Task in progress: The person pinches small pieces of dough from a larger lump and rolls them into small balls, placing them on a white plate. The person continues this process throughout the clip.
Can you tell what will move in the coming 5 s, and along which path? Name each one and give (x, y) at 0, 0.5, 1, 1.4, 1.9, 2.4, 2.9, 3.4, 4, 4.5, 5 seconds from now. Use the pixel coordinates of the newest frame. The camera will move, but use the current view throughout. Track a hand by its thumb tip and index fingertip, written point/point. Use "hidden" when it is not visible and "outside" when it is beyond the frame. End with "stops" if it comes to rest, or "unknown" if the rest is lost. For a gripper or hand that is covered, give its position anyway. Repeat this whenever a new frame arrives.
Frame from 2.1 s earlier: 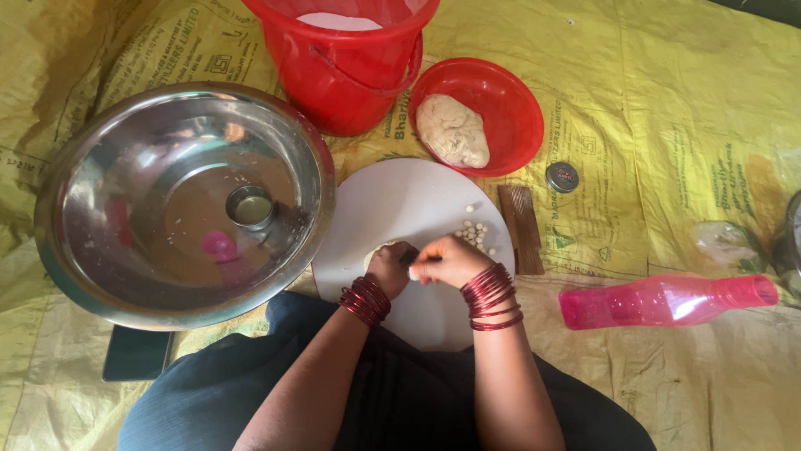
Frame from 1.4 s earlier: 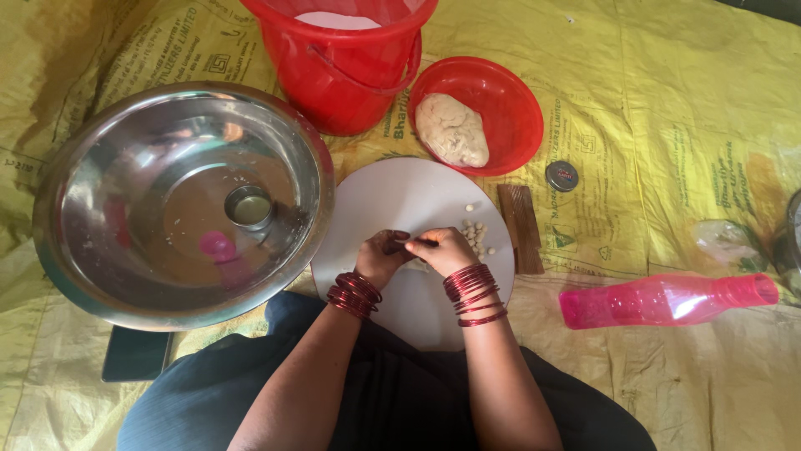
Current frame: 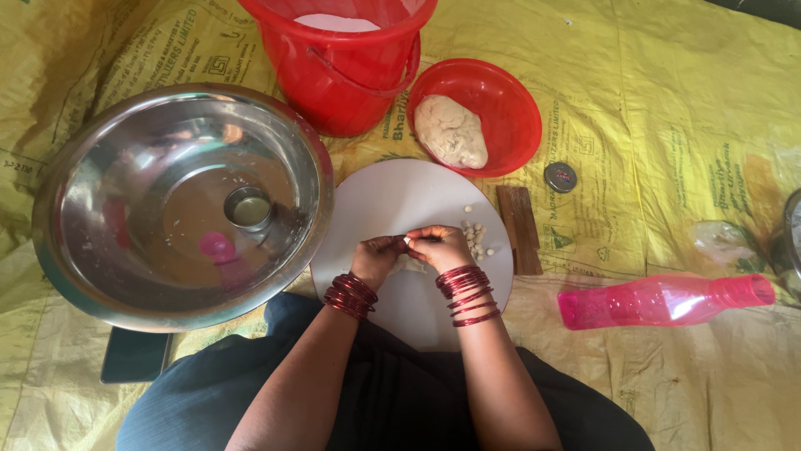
small flattened dough lump: (405, 262) (405, 262) (405, 262) (405, 262) (405, 262) (405, 262) (405, 262) (405, 262) (392, 257) (381, 252) (404, 263)
tiny dough ball: (407, 239) (405, 238) (405, 241) (409, 239) (410, 239) (407, 242) (459, 216) hidden hidden hidden hidden
tiny dough ball: hidden hidden hidden hidden hidden hidden hidden hidden hidden (418, 263) (412, 244)
left hand: (403, 245)/(405, 242) (397, 239)/(400, 245) (398, 236)/(404, 247) (400, 237)/(406, 247) (400, 238)/(405, 248) (398, 240)/(402, 248) (387, 234)/(396, 239) (406, 249)/(406, 242) (413, 262)/(414, 256) (412, 264)/(407, 257) (410, 249)/(407, 247)
right hand: (412, 241)/(410, 237) (402, 245)/(400, 235) (404, 249)/(405, 235) (406, 243)/(409, 234) (406, 244)/(408, 236) (406, 245)/(408, 239) (458, 213)/(467, 228) (420, 257)/(428, 249) (420, 261)/(426, 258) (415, 258)/(414, 261) (415, 235)/(412, 237)

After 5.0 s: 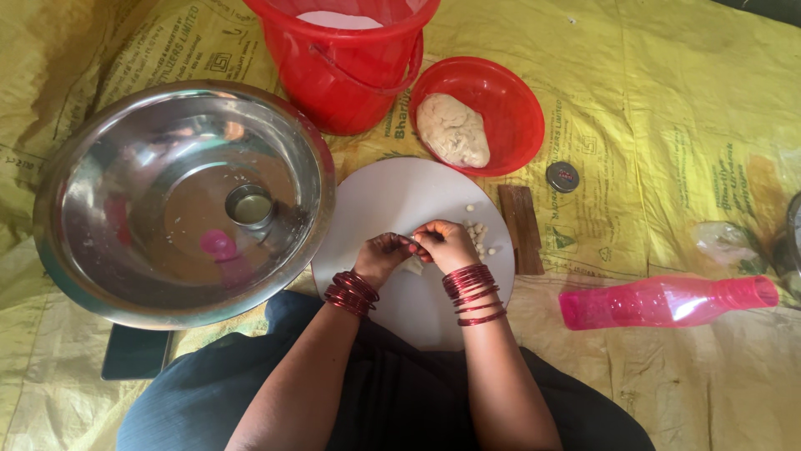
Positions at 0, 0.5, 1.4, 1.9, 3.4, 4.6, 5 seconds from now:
tiny dough ball: (414, 244) (407, 243) (407, 241) (409, 234) (497, 217) (511, 231) (515, 236)
left hand: (413, 250)/(410, 247) (407, 245)/(404, 242) (410, 251)/(408, 242) (404, 240)/(407, 240) (387, 232)/(394, 235) (408, 253)/(408, 244) (409, 251)/(408, 244)
right hand: (418, 236)/(415, 237) (411, 257)/(407, 240) (411, 244)/(412, 242) (418, 238)/(418, 233) (496, 215)/(494, 224) (446, 271)/(450, 257) (475, 234)/(481, 227)

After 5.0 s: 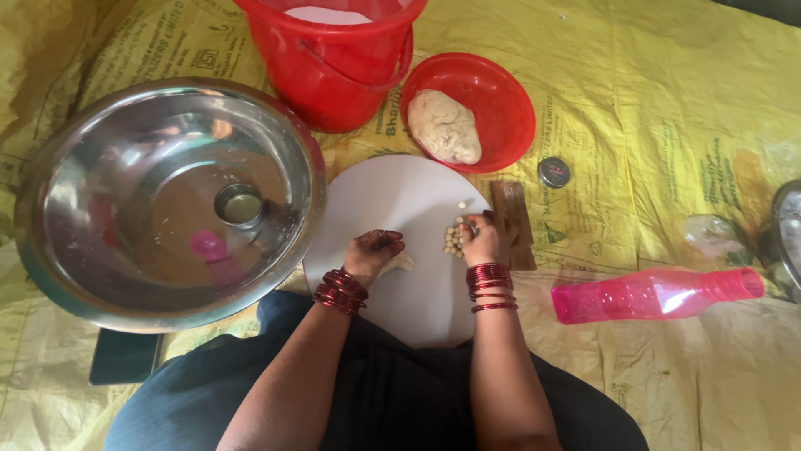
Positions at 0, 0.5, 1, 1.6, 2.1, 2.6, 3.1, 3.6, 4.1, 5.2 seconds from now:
small flattened dough lump: (397, 262) (397, 262) (397, 262) (397, 262) (397, 262) (397, 262) (397, 262) (397, 262) (397, 262) (378, 250)
tiny dough ball: (506, 230) (511, 235) (490, 215) hidden hidden hidden hidden hidden hidden hidden
left hand: (400, 246)/(399, 239) (402, 247)/(399, 245) (404, 245)/(404, 241) (406, 241)/(407, 236) (392, 214)/(393, 225) (387, 221)/(394, 217) (373, 201)/(382, 209) (376, 242)/(380, 264) (363, 259)/(373, 246) (381, 269)/(385, 259)
right hand: (466, 228)/(472, 221) (514, 235)/(507, 225) (489, 210)/(484, 218) (463, 217)/(451, 210) (465, 215)/(460, 212) (453, 219)/(446, 214) (451, 242)/(447, 241) (434, 257)/(443, 249) (382, 271)/(380, 268) (404, 262)/(403, 255)

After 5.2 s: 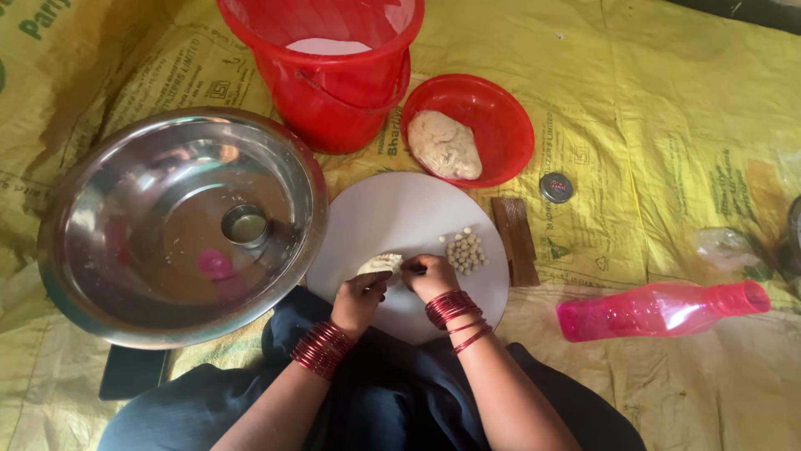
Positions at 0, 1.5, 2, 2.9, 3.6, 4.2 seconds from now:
tiny dough ball: hidden (397, 269) (383, 264) (388, 259) (377, 260) (391, 269)
left hand: (384, 284)/(388, 274) (389, 273)/(380, 251) (386, 278)/(380, 271) (385, 270)/(384, 256) (368, 266)/(382, 262) (383, 269)/(394, 276)
right hand: (407, 276)/(406, 269) (407, 268)/(392, 249) (399, 267)/(390, 263) (401, 263)/(396, 254) (383, 268)/(384, 261) (386, 279)/(388, 225)

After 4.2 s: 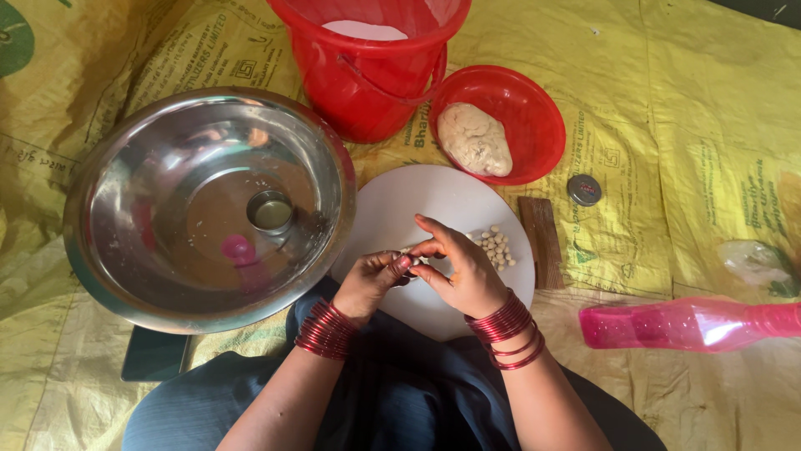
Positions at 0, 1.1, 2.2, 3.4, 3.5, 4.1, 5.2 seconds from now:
left hand: (407, 260)/(417, 268) (402, 264)/(404, 268) (397, 260)/(399, 259) (401, 261)/(407, 267) (401, 264)/(404, 268) (389, 259)/(394, 263) (410, 293)/(415, 291)
right hand: (412, 270)/(418, 216) (441, 257)/(434, 242) (493, 234)/(490, 227) (409, 270)/(410, 260) (412, 269)/(414, 260) (498, 237)/(498, 232) (427, 273)/(430, 271)

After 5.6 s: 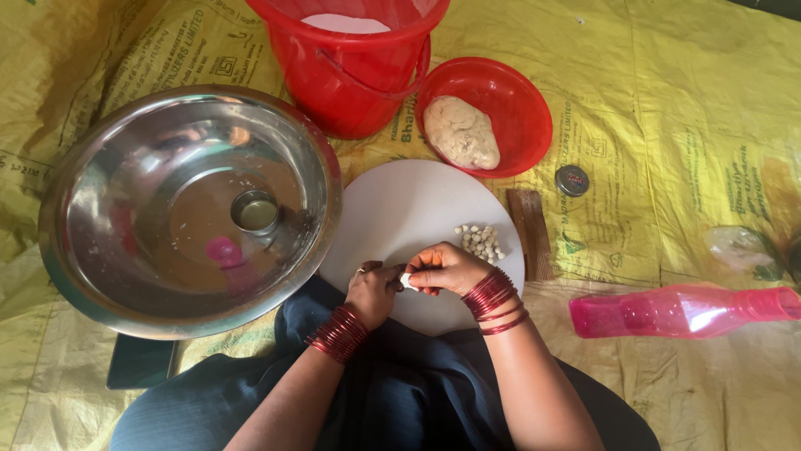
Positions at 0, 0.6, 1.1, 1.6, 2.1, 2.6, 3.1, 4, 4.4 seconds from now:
small flattened dough lump: (395, 267) (395, 285) stops
tiny dough ball: (408, 279) (430, 238) (398, 249) (399, 244) (398, 244) (393, 250) (398, 251) (394, 258) (404, 263)
left hand: (397, 280)/(406, 264) (380, 255)/(375, 243) (394, 256)/(390, 238) (397, 254)/(396, 249) (394, 255)/(393, 243) (380, 254)/(384, 250) (378, 248)/(399, 253) (384, 258)/(401, 259) (391, 263)/(405, 262)
right hand: (411, 280)/(410, 281) (448, 248)/(435, 242) (416, 254)/(405, 251) (411, 248)/(408, 242) (408, 249)/(405, 241) (397, 258)/(399, 251) (396, 259)/(411, 217) (395, 268)/(400, 232) (400, 267)/(406, 231)

